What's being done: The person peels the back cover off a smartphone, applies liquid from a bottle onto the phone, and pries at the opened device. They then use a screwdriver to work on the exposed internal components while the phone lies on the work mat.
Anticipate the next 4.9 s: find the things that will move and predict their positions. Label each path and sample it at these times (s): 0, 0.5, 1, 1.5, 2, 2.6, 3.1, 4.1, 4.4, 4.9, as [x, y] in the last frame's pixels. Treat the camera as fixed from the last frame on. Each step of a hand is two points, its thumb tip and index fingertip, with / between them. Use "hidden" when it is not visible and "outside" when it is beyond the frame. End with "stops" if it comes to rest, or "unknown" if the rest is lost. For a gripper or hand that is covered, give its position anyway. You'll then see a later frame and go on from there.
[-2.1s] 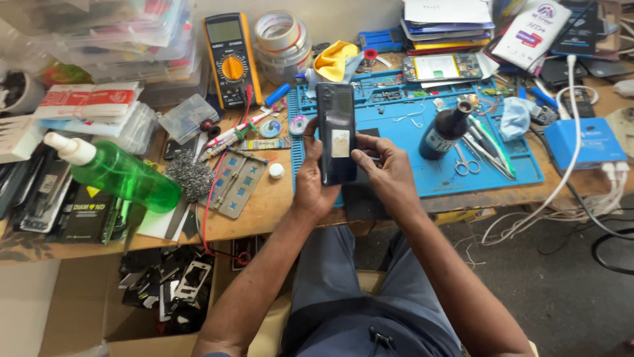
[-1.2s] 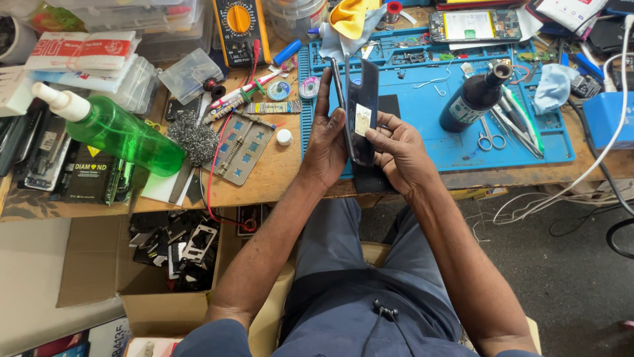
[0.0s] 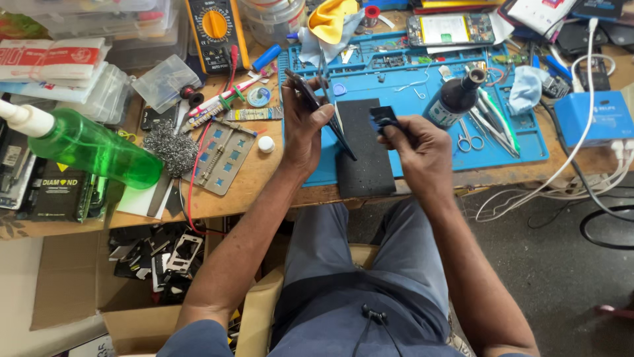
black smartphone: [319, 113] [328, 110] [329, 108] [347, 113] [358, 120] [320, 125] [317, 97] [276, 73] [268, 71] [281, 75]
dark phone back cover: [331, 101] [344, 99] [349, 101] [366, 96] [383, 110] [339, 102] [343, 88] [414, 129] [408, 51] [386, 66]
thin plastic pry pick: [382, 118] [365, 128] [362, 138] [375, 145] [377, 155] [397, 138] [395, 125] stops
left hand: [328, 110]/[310, 81] [349, 116]/[318, 83] [356, 121]/[324, 82] [379, 136]/[341, 90] [387, 149]/[352, 100] [324, 125]/[308, 90] [311, 96]/[318, 54] [210, 68]/[258, 23] [203, 56]/[260, 14] [226, 60]/[276, 34]
right hand: [387, 128]/[383, 125] [367, 137]/[372, 133] [362, 143]/[367, 138] [375, 153]/[384, 155] [376, 173]/[381, 170] [391, 151]/[398, 157] [328, 153]/[356, 90] [335, 128]/[394, 80] [382, 84]/[397, 57] [384, 133]/[385, 114]

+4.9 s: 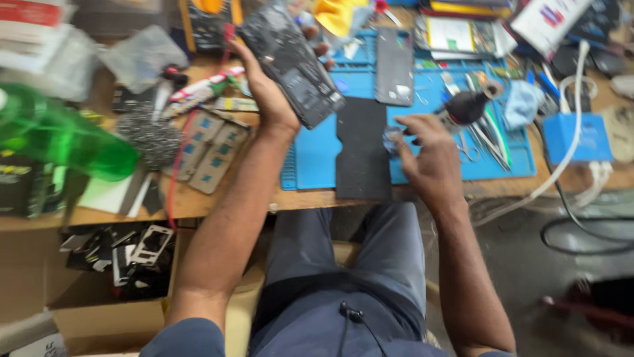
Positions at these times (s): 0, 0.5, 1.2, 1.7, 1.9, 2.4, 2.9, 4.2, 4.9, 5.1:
black smartphone: [290, 67] [296, 73] [219, 72] [349, 143] [365, 142] [361, 151] [366, 147] [371, 142] stops
black foam pad: [362, 149] [362, 149] [371, 131] [360, 136] stops
left hand: [231, 45]/[291, 21] [241, 49]/[301, 29] [140, 78]/[201, 24] [296, 130]/[310, 102] [316, 114]/[329, 95] [347, 179]/[340, 131] [328, 167]/[326, 122] [346, 173]/[352, 143] [337, 143]/[353, 120] [336, 143]/[363, 125]
right hand: [397, 143]/[399, 122] [417, 162]/[410, 148] [424, 131]/[428, 116] [365, 194]/[384, 133] [385, 180]/[399, 118] [376, 192]/[389, 134] [422, 182]/[437, 145] [430, 173]/[437, 161] [427, 171]/[432, 160] [426, 171]/[431, 161]

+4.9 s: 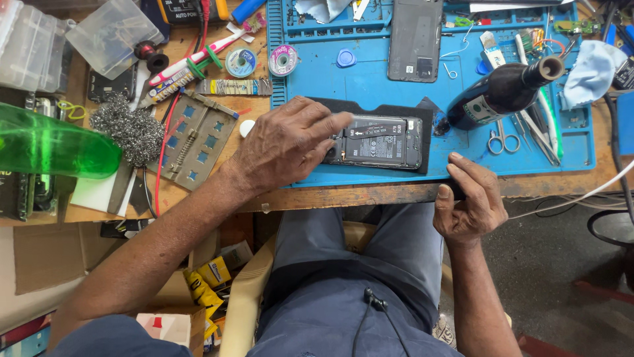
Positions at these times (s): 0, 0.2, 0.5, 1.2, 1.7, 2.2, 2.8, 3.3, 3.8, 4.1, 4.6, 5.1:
black smartphone: [367, 141] [367, 140] [370, 138] [367, 137] [377, 136] [382, 136] [358, 136] [362, 137] [361, 144] [361, 147] [371, 144] [367, 144]
black precision screwdriver: [537, 121] [537, 121] [537, 121] [537, 121] [537, 121] [537, 121] [537, 121] [537, 121] [537, 121] [537, 121] [537, 121] [551, 102]
left hand: [328, 145]/[346, 117] [328, 144]/[360, 123] [327, 145]/[357, 132] [321, 139]/[352, 114] [362, 159]/[387, 115] [370, 158]/[382, 106] [332, 145]/[329, 113] [325, 154]/[326, 109] [319, 180]/[331, 122] [320, 185]/[332, 139] [348, 184]/[372, 145] [302, 149]/[318, 122]
right hand: [442, 180]/[451, 166] [442, 180]/[450, 166] [442, 179]/[450, 165] [439, 176]/[446, 163] [443, 175]/[451, 162] [447, 177]/[455, 164] [351, 164]/[353, 119] [381, 159]/[408, 114] [435, 215]/[447, 213] [410, 221]/[420, 214] outside [579, 107]/[578, 93]

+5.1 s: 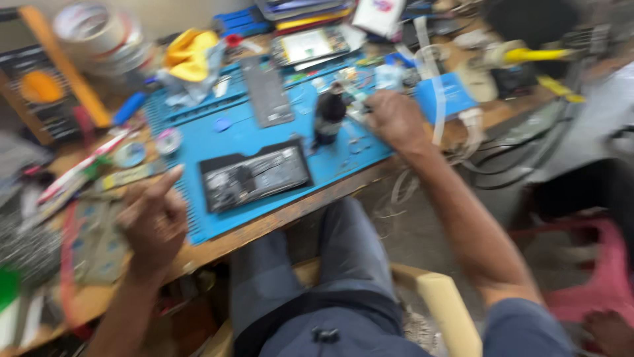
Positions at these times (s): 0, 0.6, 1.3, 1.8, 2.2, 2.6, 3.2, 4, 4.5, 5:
dark brown bottle: [329, 115] [329, 115] [329, 115] [329, 115] [329, 115] [329, 115] [334, 102] [323, 149] [250, 214] [272, 256]
white bottle cap: [151, 205] [151, 205] [151, 205] [151, 205] [151, 205] [151, 205] [151, 205] [150, 207] [225, 190] [218, 263]
black precision screwdriver: [369, 107] [400, 137] [262, 164] [253, 171] [269, 158] [393, 110] [382, 116] [369, 124] stops
left hand: [188, 195]/[186, 168] [208, 210]/[187, 156] [211, 216]/[179, 167] [211, 213]/[179, 167] [211, 215]/[182, 168] [232, 209]/[210, 159] [224, 190]/[217, 172] [135, 222]/[134, 197] [202, 212]/[201, 180] [210, 324]/[196, 274]
right hand: [372, 104]/[368, 96] [401, 139]/[412, 121] [249, 177]/[260, 141] [236, 183]/[233, 151] [249, 173]/[261, 132] [387, 129]/[387, 95] [316, 120]/[329, 75] [299, 168]/[321, 129] [235, 246]/[234, 184] [259, 288]/[242, 234]

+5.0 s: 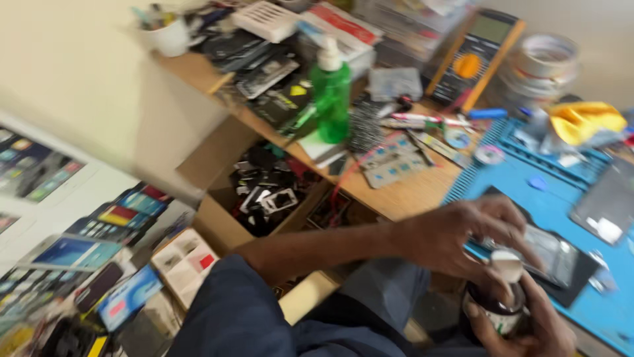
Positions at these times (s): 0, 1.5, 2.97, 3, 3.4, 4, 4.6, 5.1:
black smartphone: [525, 248] [525, 248] [525, 248] [525, 248] [525, 248] [520, 237] [547, 236] [534, 226]
dark brown bottle: [497, 302] [302, 131] [337, 124] stops
white bottle cap: [505, 265] [293, 104] hidden hidden [328, 96] stops
metal SIM ejector pin: [632, 247] [632, 247] [632, 247] [632, 247] [626, 250] [615, 258] [616, 244] [548, 205]
left hand: [504, 294]/[544, 264] [301, 111]/[302, 94] [329, 149]/[320, 138] [331, 148]/[321, 137] [479, 228]/[498, 181] [496, 246]/[522, 199] [535, 222]/[545, 208] [533, 224]/[539, 211]
right hand: [474, 306]/[510, 266] [470, 318]/[489, 291] outside outside outside outside outside [564, 207]/[567, 197]

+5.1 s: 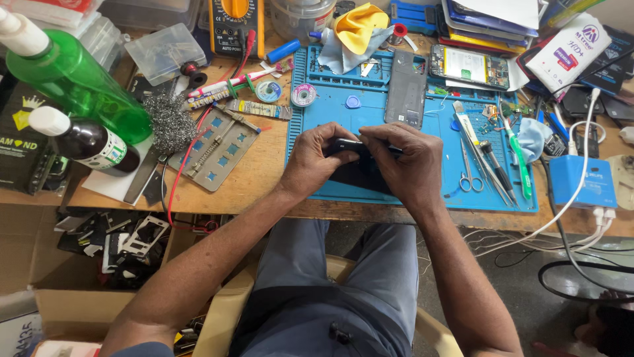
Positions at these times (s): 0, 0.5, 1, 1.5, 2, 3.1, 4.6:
black smartphone: [365, 149] [360, 149] [351, 145] [386, 134] [405, 134] [359, 116] [348, 105]
metal SIM ejector pin: [359, 136] [350, 139] [346, 142] [458, 163] [464, 173] [464, 173] hidden
small SIM card tray: hidden hidden hidden hidden hidden [386, 168] [433, 125]
left hand: [357, 157]/[355, 144] [355, 157]/[353, 143] [357, 157]/[356, 142] [367, 148]/[369, 133] [404, 175]/[423, 165] [371, 121]/[375, 112] [348, 98]/[363, 98]
right hand: [366, 138]/[364, 127] [359, 138]/[356, 128] [355, 140]/[349, 133] [467, 161]/[466, 151] [424, 166]/[414, 155] [392, 169]/[390, 160] [439, 122]/[430, 111]

